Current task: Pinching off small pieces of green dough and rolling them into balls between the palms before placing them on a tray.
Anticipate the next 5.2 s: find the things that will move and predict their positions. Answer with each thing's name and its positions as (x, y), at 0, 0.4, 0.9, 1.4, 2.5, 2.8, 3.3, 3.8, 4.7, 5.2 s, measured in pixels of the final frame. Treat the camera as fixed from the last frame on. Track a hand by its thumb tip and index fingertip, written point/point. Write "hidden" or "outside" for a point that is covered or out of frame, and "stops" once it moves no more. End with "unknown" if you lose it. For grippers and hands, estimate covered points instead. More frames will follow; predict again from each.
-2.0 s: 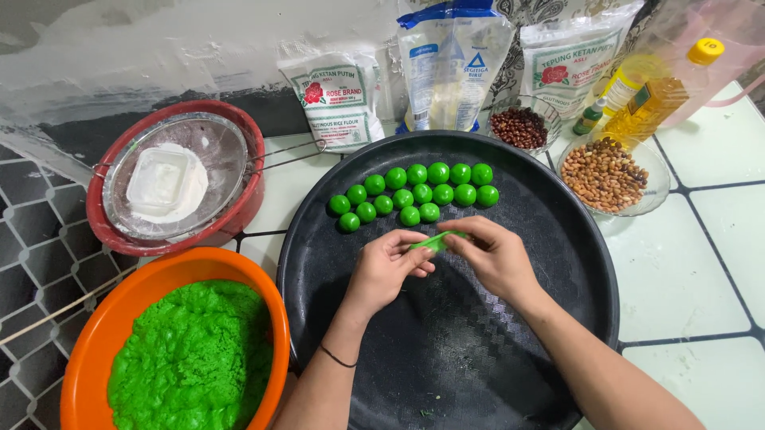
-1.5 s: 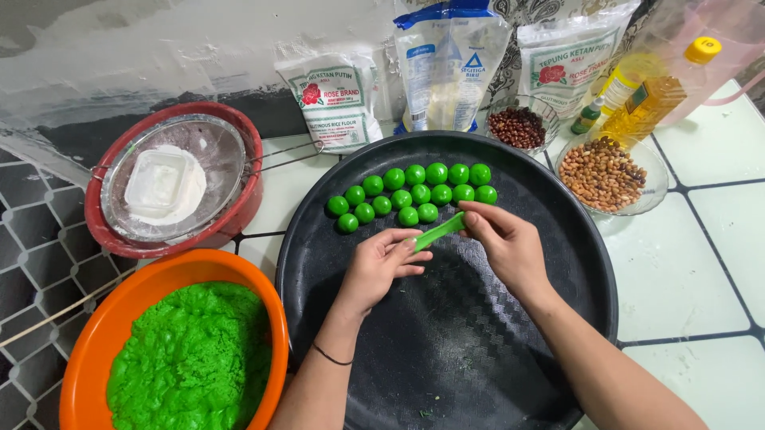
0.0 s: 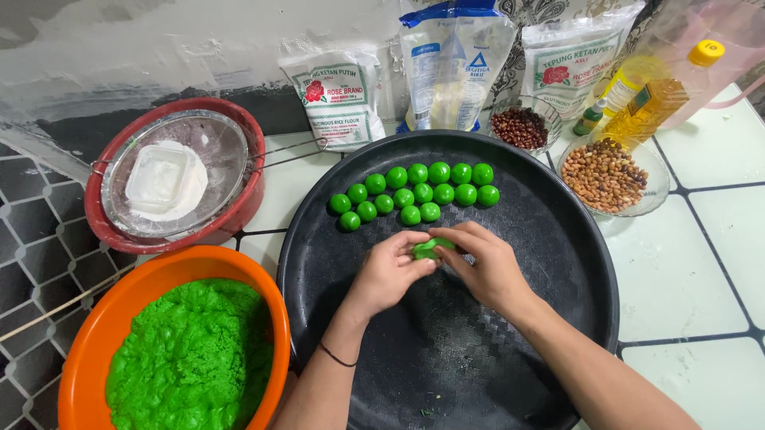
small piece of green dough: (430, 248) (433, 239) (426, 230) (426, 244) (439, 247) (431, 245) (432, 239) (432, 243) (431, 249) (432, 233)
left hand: (435, 265)/(430, 237) (419, 244)/(422, 226) (422, 244)/(418, 224) (422, 247)/(426, 224) (435, 260)/(437, 245) (428, 248)/(428, 240) (421, 245)/(421, 229) (423, 245)/(419, 231) (425, 255)/(425, 241) (411, 244)/(412, 227)
right hand: (437, 249)/(432, 231) (446, 241)/(443, 224) (450, 244)/(441, 203) (456, 245)/(444, 207) (450, 237)/(442, 226) (438, 255)/(433, 234) (447, 246)/(439, 229) (440, 255)/(436, 225) (436, 256)/(427, 240) (458, 231)/(458, 198)

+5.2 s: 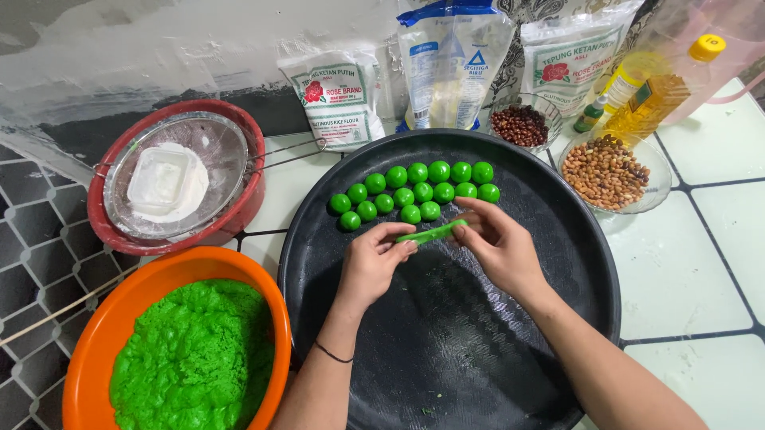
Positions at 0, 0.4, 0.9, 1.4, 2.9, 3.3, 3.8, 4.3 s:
small piece of green dough: (432, 233) (435, 231) (430, 246) (433, 244) (432, 235) (441, 235) (424, 248) (423, 251)
left hand: (411, 244)/(412, 227) (419, 237)/(419, 229) (426, 248)/(425, 234) (429, 253)/(425, 236) (414, 241)/(409, 230) (431, 252)/(432, 228) (427, 249)/(423, 236) (429, 256)/(425, 246)
right hand: (457, 231)/(458, 198) (455, 227)/(448, 212) (434, 252)/(433, 217) (439, 252)/(432, 238) (452, 237)/(446, 218) (440, 248)/(437, 225) (441, 258)/(427, 233) (431, 266)/(427, 248)

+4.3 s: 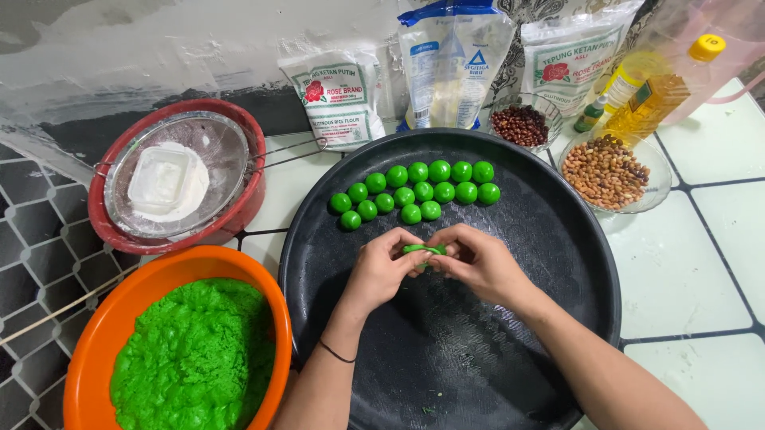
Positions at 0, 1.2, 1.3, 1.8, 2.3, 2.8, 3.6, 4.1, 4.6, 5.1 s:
small piece of green dough: (424, 250) (423, 243) (424, 244) (432, 249) (435, 252) (436, 249) (416, 233) (428, 245) stops
left hand: (430, 255)/(426, 245) (421, 246)/(418, 234) (423, 250)/(421, 233) (426, 259)/(427, 245) (432, 251)/(431, 246) (429, 260)/(429, 246) (415, 234)/(412, 223) (424, 247)/(423, 229) (430, 252)/(424, 236) (426, 247)/(422, 238)
right hand: (432, 265)/(428, 247) (444, 243)/(433, 223) (444, 239)/(439, 217) (431, 258)/(429, 239) (442, 242)/(431, 235) (437, 248)/(434, 233) (430, 259)/(421, 213) (427, 263)/(422, 226) (430, 263)/(424, 242) (433, 253)/(428, 238)

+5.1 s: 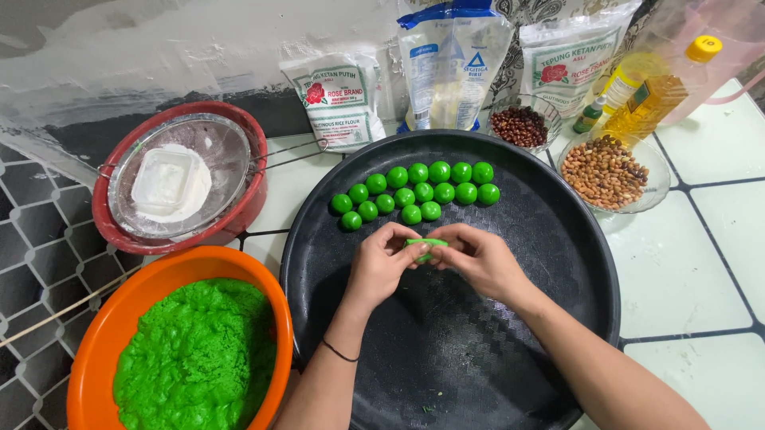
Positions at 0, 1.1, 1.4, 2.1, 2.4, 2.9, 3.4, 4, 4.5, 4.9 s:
small piece of green dough: (426, 246) (441, 233) (428, 241) (434, 241) (429, 234) (433, 237) (431, 246) (429, 255) (432, 250) (431, 242)
left hand: (426, 246)/(422, 238) (428, 248)/(436, 232) (435, 245)/(424, 227) (427, 250)/(427, 240) (411, 237)/(414, 229) (430, 254)/(425, 235) (434, 250)/(417, 224) (427, 239)/(425, 240) (426, 242)/(429, 242) (434, 253)/(427, 242)
right hand: (433, 252)/(427, 238) (442, 246)/(439, 222) (437, 249)/(428, 228) (447, 238)/(444, 220) (447, 234)/(444, 219) (438, 247)/(440, 224) (437, 249)/(434, 217) (436, 256)/(428, 246) (440, 243)/(432, 229) (437, 252)/(433, 230)

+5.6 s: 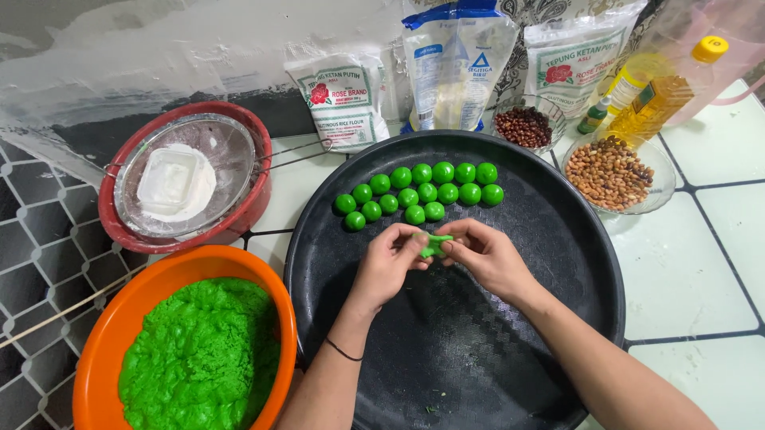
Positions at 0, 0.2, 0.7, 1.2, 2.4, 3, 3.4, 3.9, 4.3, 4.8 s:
left hand: (424, 236)/(425, 233) (420, 232)/(425, 235) (434, 248)/(433, 232) (431, 244)/(428, 234) (427, 242)/(418, 227) (431, 246)/(427, 229) (429, 249)/(422, 231) (438, 255)/(434, 244) (434, 245)/(431, 236) (420, 241)/(420, 229)
right hand: (442, 246)/(436, 230) (442, 249)/(437, 231) (440, 252)/(433, 239) (439, 255)/(435, 231) (453, 239)/(452, 196) (445, 244)/(445, 203) (434, 256)/(435, 234) (435, 254)/(427, 238) (442, 243)/(436, 231) (444, 242)/(442, 230)

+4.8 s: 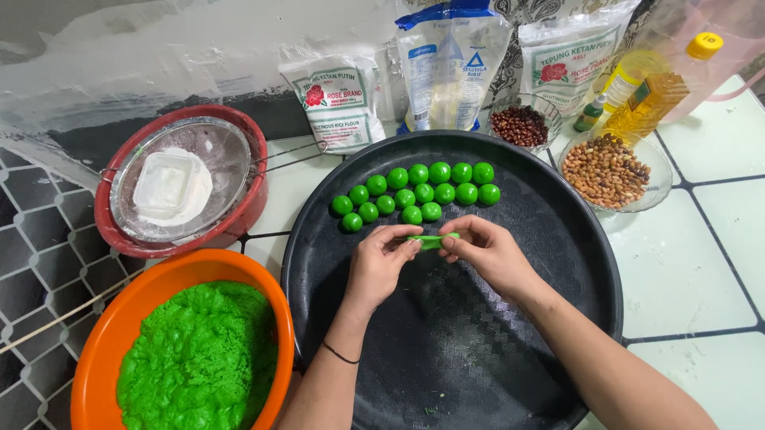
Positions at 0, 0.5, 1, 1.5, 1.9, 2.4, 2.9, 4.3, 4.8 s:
left hand: (417, 242)/(418, 230) (420, 233)/(420, 228) (431, 247)/(420, 222) (426, 251)/(423, 243) (425, 247)/(424, 235) (424, 262)/(423, 239) (429, 251)/(421, 243) (426, 252)/(423, 242) (418, 242)/(418, 228)
right hand: (442, 242)/(440, 231) (440, 247)/(436, 222) (438, 247)/(433, 229) (426, 264)/(421, 238) (443, 242)/(436, 226) (456, 231)/(454, 216) (424, 270)/(422, 233) (427, 262)/(427, 239) (453, 236)/(449, 223)

